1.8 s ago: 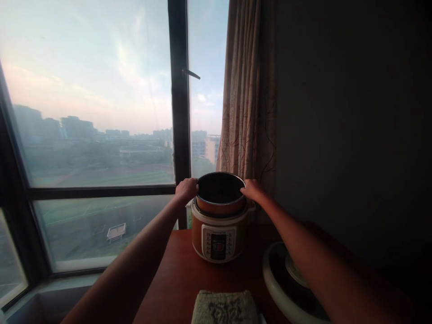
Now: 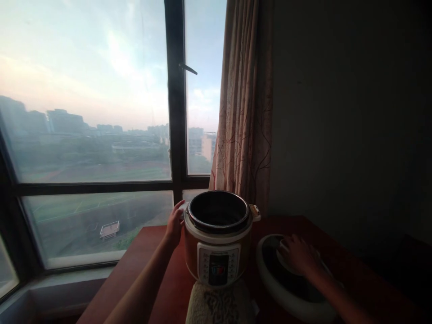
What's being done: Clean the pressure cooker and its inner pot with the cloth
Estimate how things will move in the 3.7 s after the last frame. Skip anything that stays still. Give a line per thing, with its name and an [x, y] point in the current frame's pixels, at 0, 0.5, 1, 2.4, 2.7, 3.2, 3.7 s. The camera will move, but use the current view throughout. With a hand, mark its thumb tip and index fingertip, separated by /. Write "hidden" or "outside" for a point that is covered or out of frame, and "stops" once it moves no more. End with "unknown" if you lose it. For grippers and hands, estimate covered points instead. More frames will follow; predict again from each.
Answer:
white-rimmed pressure cooker lid: [296, 273] [296, 264] [275, 200] [216, 207] stops
right hand: [281, 246]/[283, 240] [287, 235]/[284, 235] [264, 174]/[267, 175] [208, 186]/[214, 186] [208, 186]/[214, 186] [205, 190]/[211, 189] [234, 180]/[231, 178]

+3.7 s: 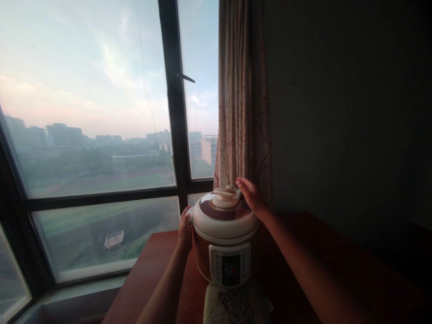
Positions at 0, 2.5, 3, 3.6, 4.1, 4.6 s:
brown and white pressure cooker body: [225, 251] [293, 252] stops
white-rimmed pressure cooker lid: [225, 210] [287, 213] stops
left hand: [189, 212]/[191, 206] [248, 218]/[243, 210] [245, 234]/[241, 224] [219, 301]/[224, 290] stops
right hand: [239, 181]/[236, 179] [332, 204]/[326, 212] [349, 212]/[340, 213] [247, 308]/[240, 293] [246, 306]/[238, 292] [247, 303]/[239, 292]

